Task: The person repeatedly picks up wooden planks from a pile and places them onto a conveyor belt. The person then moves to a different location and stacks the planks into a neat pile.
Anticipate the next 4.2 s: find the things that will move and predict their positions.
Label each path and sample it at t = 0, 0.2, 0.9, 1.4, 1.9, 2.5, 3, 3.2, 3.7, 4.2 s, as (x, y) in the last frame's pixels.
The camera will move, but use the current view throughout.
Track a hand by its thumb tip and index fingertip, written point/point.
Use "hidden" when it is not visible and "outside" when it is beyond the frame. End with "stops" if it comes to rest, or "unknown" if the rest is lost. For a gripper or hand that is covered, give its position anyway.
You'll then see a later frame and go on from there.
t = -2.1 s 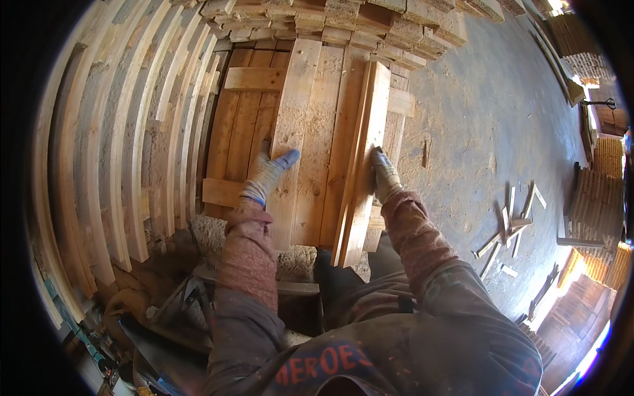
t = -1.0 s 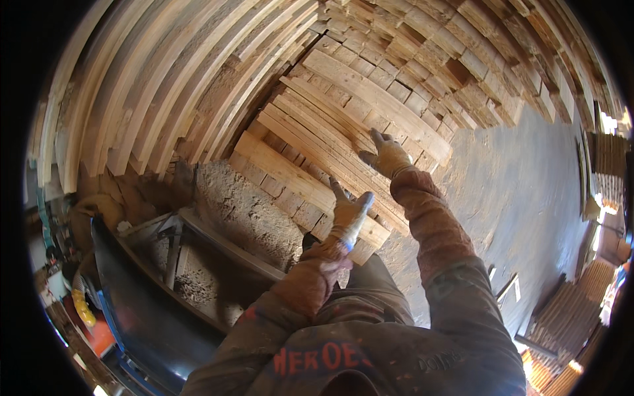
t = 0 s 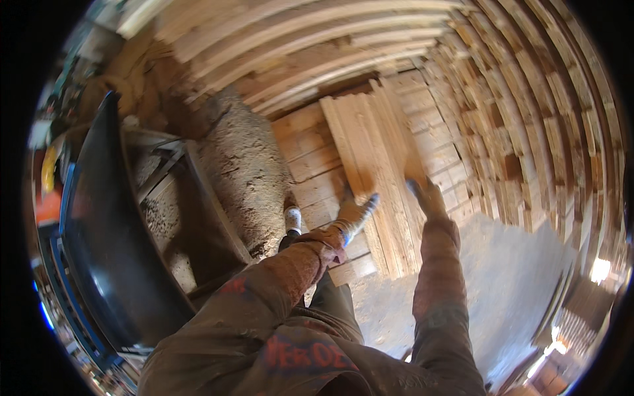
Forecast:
bundle of wooden planks: (376, 178) (378, 199) (106, 326) (115, 359) (152, 331) hidden hidden hidden hidden hidden
bundle of wooden planks: hidden hidden hidden hidden (341, 117) (341, 117) (347, 119) (342, 124) (354, 139) (358, 156)
bundle of wooden planks: hidden hidden hidden hidden (370, 256) (396, 225) (406, 226) (407, 229) (404, 230) (396, 205)
left hand: (380, 195)/(358, 176) (377, 220)/(341, 199) (142, 315)/(140, 306) (131, 346)/(118, 346) (121, 288)/(121, 286) (338, 141)/(338, 119) (356, 97)/(350, 83) (355, 107)/(349, 93) (366, 136)/(364, 115) (368, 154)/(365, 151)
right hand: (409, 182)/(418, 176) (403, 205)/(404, 200) (120, 269)/(121, 247) (128, 315)/(127, 295) (237, 249)/(249, 215) (408, 230)/(405, 235) (399, 226)/(394, 229) (400, 236)/(395, 233) (392, 238)/(389, 230) (384, 214)/(381, 205)

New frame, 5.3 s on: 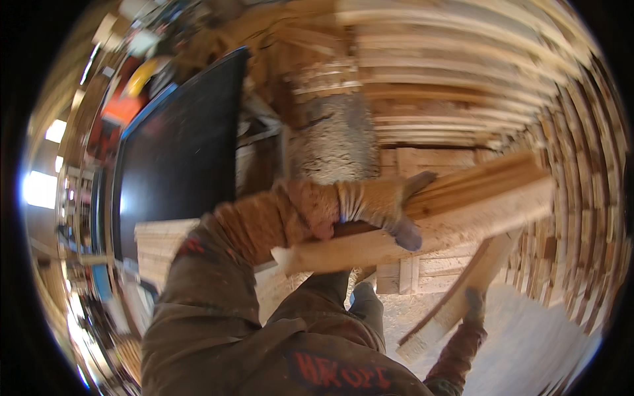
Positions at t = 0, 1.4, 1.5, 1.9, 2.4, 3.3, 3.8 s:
bundle of wooden planks: (426, 218) (174, 209) (165, 209) (181, 210) stops
bundle of wooden planks: (466, 292) (140, 174) (135, 178) (160, 175) (204, 169) stops
bundle of wooden planks: hidden hidden hidden hidden (493, 213) (441, 254) (444, 291)
left hand: (415, 245)/(434, 172) (162, 217)/(164, 182) (148, 199)/(149, 177) (180, 158)/(181, 149) (368, 224)/(360, 191) (445, 178)/(447, 160) (448, 156)/(448, 141)
right hand: (473, 291)/(479, 278) (180, 177)/(168, 146) (167, 170)/(172, 140) (167, 168)/(167, 146) (463, 240)/(495, 228) (424, 266)/(440, 267) (433, 290)/(436, 287)

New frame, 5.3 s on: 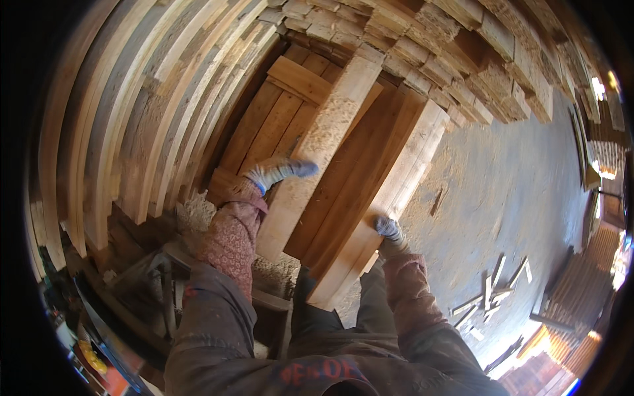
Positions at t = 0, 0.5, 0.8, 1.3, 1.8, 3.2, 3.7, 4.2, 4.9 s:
bundle of wooden planks: (319, 158) (313, 214) (147, 395) (119, 370) (137, 359) (140, 368) stops
bundle of wooden planks: (381, 203) (407, 211) (441, 221) (425, 362) hidden (116, 346) stops
bundle of wooden planks: hidden hidden hidden (316, 232) (316, 232) (324, 226) (348, 177) (335, 186) (296, 257)
left hand: (295, 162)/(312, 165) (313, 259)/(285, 158) outside/(122, 393) (135, 383)/(103, 363) (148, 374)/(121, 352) (196, 374)/(181, 341) (326, 187)/(305, 177) (346, 231)/(321, 211) (322, 265)/(301, 262)
right hand: (383, 209)/(368, 207) (423, 206)/(404, 200) (453, 222)/(429, 209) (317, 359)/(304, 283) unknown

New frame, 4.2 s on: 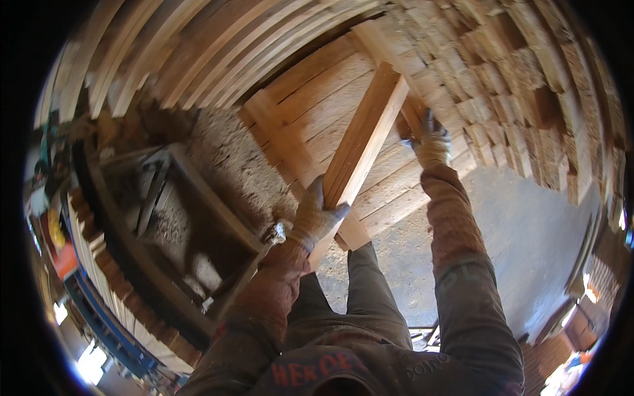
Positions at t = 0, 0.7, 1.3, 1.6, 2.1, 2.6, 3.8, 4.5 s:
bundle of wooden planks: (357, 158) (292, 210) (304, 209) (152, 326) hidden (64, 245) (81, 342) hidden
left hand: (348, 205)/(333, 177) (312, 228)/(293, 217) (266, 332)/(257, 297) (164, 372)/(148, 367) (171, 367)/(161, 370) (198, 383)/(200, 385) (184, 383)/(186, 380) (260, 368)/(262, 358)
right hand: (402, 140)/(428, 108) (336, 226)/(347, 176) (336, 223)/(360, 176) (256, 300)/(242, 221) (52, 230)/(32, 222) (74, 234)/(66, 210) (122, 219)/(128, 201) (348, 285)/(360, 264)

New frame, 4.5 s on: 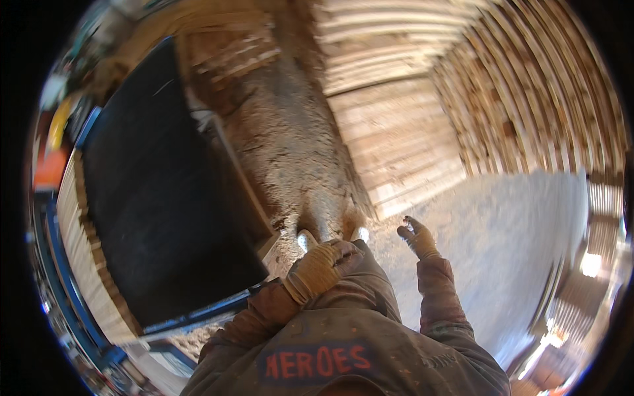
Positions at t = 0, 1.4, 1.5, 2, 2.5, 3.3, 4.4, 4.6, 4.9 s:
bundle of wooden planks: (396, 144) (401, 152) (404, 152) (400, 151) (396, 153) (401, 150) (394, 156) (390, 168) (357, 188)
left hand: (356, 259)/(353, 253) (376, 99)/(373, 90) (383, 103)/(382, 93) (377, 114)/(372, 109) (380, 125)/(376, 127) (398, 163)/(380, 147) (392, 168)/(363, 165) (389, 182)/(364, 178) (368, 214)/(320, 208)
right hand: (397, 229)/(403, 220) (423, 208)/(426, 213) (422, 203)/(425, 209) (419, 183)/(415, 186) (413, 181)/(409, 179) (410, 160)/(433, 147) (421, 160)/(425, 154) (419, 177)/(419, 170) (400, 189)/(394, 186)

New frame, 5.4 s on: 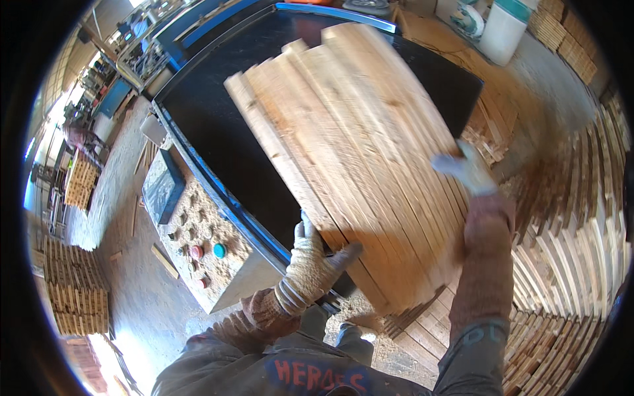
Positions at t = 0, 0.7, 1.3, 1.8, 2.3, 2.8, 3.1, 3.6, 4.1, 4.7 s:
bundle of wooden planks: (352, 163) (332, 187) (427, 242) hidden hidden hidden hidden hidden hidden hidden
bundle of wooden planks: (469, 324) (469, 324) (469, 324) (463, 333) (466, 336) (470, 335) (469, 334) (466, 337) (474, 332) (459, 330)
left hand: (361, 251)/(321, 205) (340, 315)/(357, 286) (452, 325)/(461, 311) (487, 286)/(491, 275) (487, 284)/(490, 279) (483, 301)/(480, 296) (476, 305)/(468, 302) (465, 316)/(455, 319) (452, 330)/(450, 306) (441, 314)/(431, 297)
right hand: (431, 164)/(437, 151) (329, 150)/(350, 121) (414, 367)/(406, 367) (420, 363)/(415, 361) (418, 364)/(413, 364) (438, 354)/(431, 349) (439, 352)/(434, 347) (441, 340)/(444, 334) (460, 339)/(473, 345) (456, 347)/(462, 350)

